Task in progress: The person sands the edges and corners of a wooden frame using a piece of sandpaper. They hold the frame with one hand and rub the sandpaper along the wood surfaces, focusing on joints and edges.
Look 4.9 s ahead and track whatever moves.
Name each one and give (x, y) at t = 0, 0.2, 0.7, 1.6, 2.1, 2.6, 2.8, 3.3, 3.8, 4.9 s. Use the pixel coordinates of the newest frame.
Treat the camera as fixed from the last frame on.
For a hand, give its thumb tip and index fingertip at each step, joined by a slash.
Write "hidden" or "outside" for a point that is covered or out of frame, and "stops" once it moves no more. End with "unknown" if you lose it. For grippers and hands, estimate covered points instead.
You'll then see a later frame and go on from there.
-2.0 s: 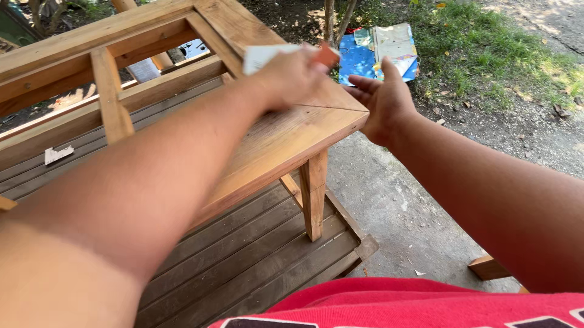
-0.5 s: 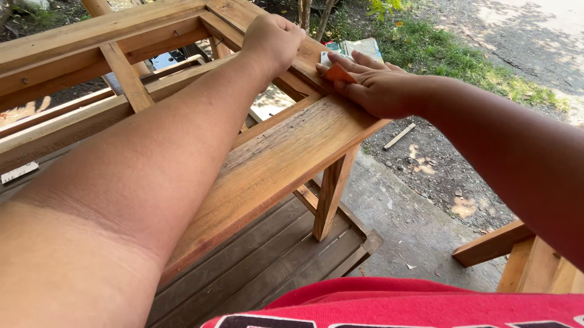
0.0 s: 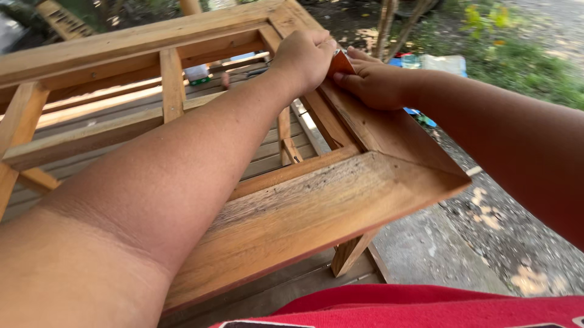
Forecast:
orange sandpaper sheet with white printed back: (345, 62) (341, 41) (334, 37) (389, 100) (341, 64) (360, 76) (396, 105) (403, 125) (344, 59) (401, 113)
left hand: (331, 41)/(332, 46) (336, 55)/(335, 48) (326, 69)/(318, 65) (308, 90)/(311, 76) (327, 109)/(322, 89) (315, 112)/(313, 108) (316, 108)/(317, 98) (310, 111)/(312, 88) (320, 93)/(322, 91) (304, 75)/(302, 53)
right hand: (337, 78)/(326, 66) (334, 53)/(320, 48) (327, 42)/(311, 38) (385, 120)/(350, 106) (333, 76)/(312, 68) (358, 93)/(330, 85) (400, 123)/(361, 111) (397, 138)/(364, 123) (334, 59)/(314, 56) (406, 131)/(366, 121)

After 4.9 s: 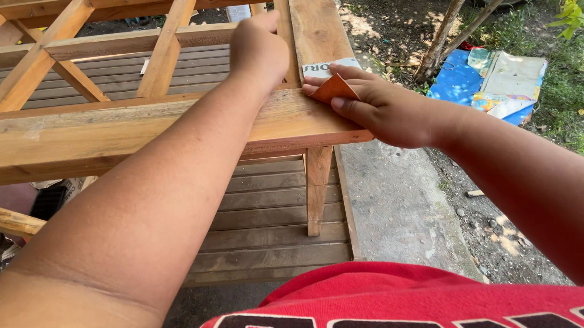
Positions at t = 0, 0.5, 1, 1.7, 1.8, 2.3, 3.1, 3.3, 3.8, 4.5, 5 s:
orange sandpaper sheet with white printed back: (336, 84) (316, 27) (328, 33) (330, 41) (325, 27) (323, 11) (334, 37) (327, 10) (341, 25) (347, 38) (340, 25)
left hand: (273, 34)/(279, 13) (282, 48)/(288, 36) (283, 47)/(292, 34) (290, 45)/(301, 44) (290, 44)/(300, 40) (289, 53)/(293, 30) (290, 42)/(306, 31) (298, 56)/(306, 42) (301, 52)/(306, 34) (300, 62)/(302, 32) (301, 58)/(304, 37)
right hand: (332, 101)/(305, 86) (311, 35)/(299, 29) (321, 47)/(307, 40) (323, 50)/(313, 47) (316, 33)/(307, 28) (316, 17)/(311, 21) (328, 47)/(317, 45) (318, 15)/(312, 17) (332, 30)/(321, 24) (339, 41)/(319, 39) (335, 28)/(322, 27)

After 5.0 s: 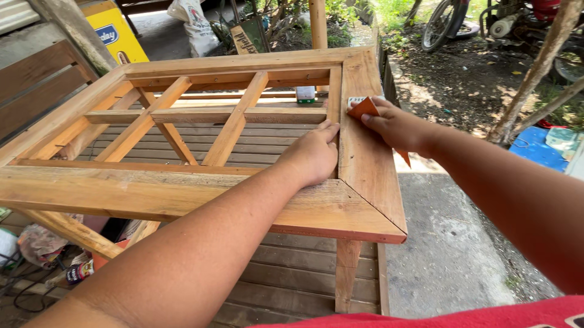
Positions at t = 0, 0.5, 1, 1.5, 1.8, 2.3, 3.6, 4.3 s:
orange sandpaper sheet with white printed back: (369, 113) (386, 173) (368, 92) (367, 118) (387, 173) (369, 97) (374, 127) (403, 148)
left hand: (331, 142)/(336, 123) (334, 144)/(338, 124) (334, 144)/(339, 123) (326, 142)/(337, 121) (329, 139)/(337, 119) (334, 138)/(340, 117) (329, 139)/(334, 117) (353, 142)/(362, 136)
right hand: (363, 116)/(354, 113) (381, 182)/(361, 167) (362, 92)/(358, 89) (361, 131)/(351, 117) (369, 194)/(345, 172) (365, 106)/(362, 97) (375, 137)/(366, 129) (395, 154)/(377, 170)

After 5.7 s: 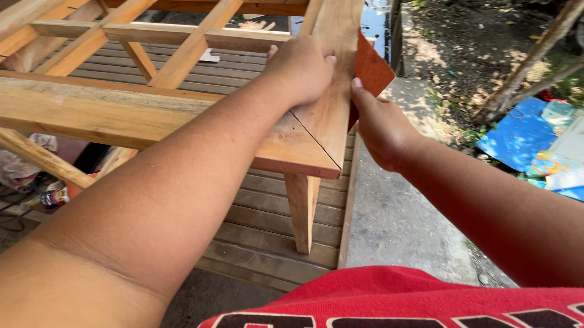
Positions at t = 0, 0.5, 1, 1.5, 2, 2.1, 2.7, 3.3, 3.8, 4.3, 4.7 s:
orange sandpaper sheet with white printed back: (369, 75) (375, 96) (351, 93) (328, 90) (313, 93) (315, 88) (321, 54) (322, 48) (310, 87) (301, 82) (310, 46)
left hand: (333, 58)/(331, 58) (335, 89)/(344, 64) (343, 29)/(330, 6) (353, 97)/(346, 55) (350, 75)/(341, 31) (351, 72)/(342, 29) (349, 38)/(342, 2) (343, 38)/(332, 1) (330, 65)/(309, 24) (325, 59)/(300, 20) (336, 24)/outside
right hand: (356, 83)/(337, 101) (394, 74)/(377, 82) (401, 70)/(385, 70) (389, 82)/(373, 88) (369, 75)/(355, 80) (367, 66)/(354, 71) (354, 16)/(340, 43) (334, 3)/(328, 33) (331, 8)/(310, 38) (337, 29)/(329, 42) (361, 19)/(348, 6)

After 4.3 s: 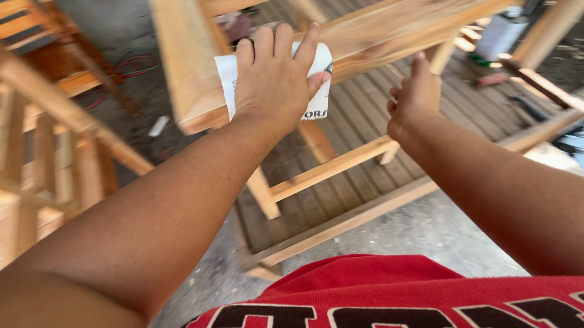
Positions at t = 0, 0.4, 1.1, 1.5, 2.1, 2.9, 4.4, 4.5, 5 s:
orange sandpaper sheet with white printed back: (274, 84) (345, 58) (282, 81) (218, 95) (292, 77) (289, 77) (344, 58) (350, 54) (434, 35)
left hand: (323, 76)/(310, 24) (395, 48)/(383, 3) (320, 78)/(316, 21) (269, 111)/(249, 42) (319, 88)/(327, 29) (313, 81)/(329, 20) (389, 43)/outside (401, 35)/outside (486, 19)/outside
right hand: (423, 56)/(415, 68) (435, 58)/(439, 33) (325, 67)/(323, 27) (305, 67)/(302, 33) (338, 64)/(348, 23) (388, 65)/(410, 28) (541, 4)/(491, 12) (542, 3)/(489, 12) (550, 6)/(480, 27)

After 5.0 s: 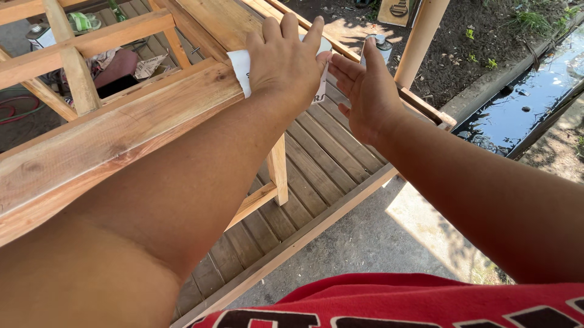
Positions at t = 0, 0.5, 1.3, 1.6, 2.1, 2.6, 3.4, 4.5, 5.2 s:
orange sandpaper sheet with white printed back: (281, 71) (200, 110) (252, 82) (264, 81) (250, 95) (193, 128) (241, 69) (263, 59) (274, 62)
left hand: (323, 54)/(316, 16) (252, 110)/(240, 42) (302, 65)/(281, 26) (306, 66)/(301, 22) (238, 124)/(277, 65) (196, 152)/(215, 93) (279, 66)/(275, 56) (300, 61)/(301, 38) (312, 66)/(319, 45)
right hand: (370, 41)/(328, 58) (361, 48)/(323, 48) (343, 56)/(306, 67) (328, 68)/(308, 73) (283, 98)/(285, 99) (246, 115)/(253, 115) (307, 79)/(311, 56) (344, 59)/(316, 62) (355, 56)/(313, 62)

